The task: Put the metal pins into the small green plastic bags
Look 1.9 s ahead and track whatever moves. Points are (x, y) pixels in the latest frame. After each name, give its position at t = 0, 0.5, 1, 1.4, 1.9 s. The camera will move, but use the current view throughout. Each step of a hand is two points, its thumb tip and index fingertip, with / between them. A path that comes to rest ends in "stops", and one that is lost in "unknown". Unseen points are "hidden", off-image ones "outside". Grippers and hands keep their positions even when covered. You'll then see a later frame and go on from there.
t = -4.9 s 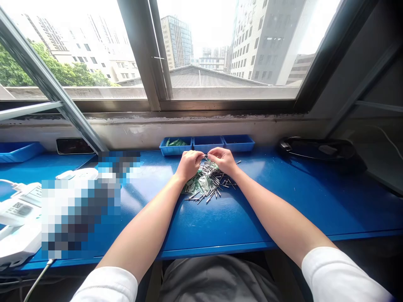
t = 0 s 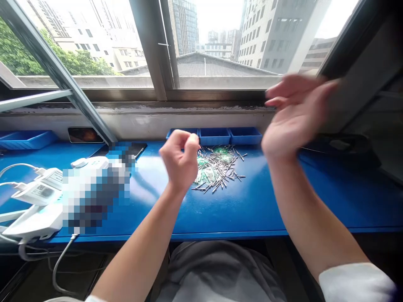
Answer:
left hand: (190, 138)/(196, 148) (215, 157)/(215, 153) (213, 158)/(216, 158) (213, 157)/(216, 155) (212, 153)/(216, 153)
right hand: (298, 98)/(266, 88) (216, 156)/(216, 152) (215, 157)/(213, 155) (217, 154)/(213, 154) (216, 153)/(215, 152)

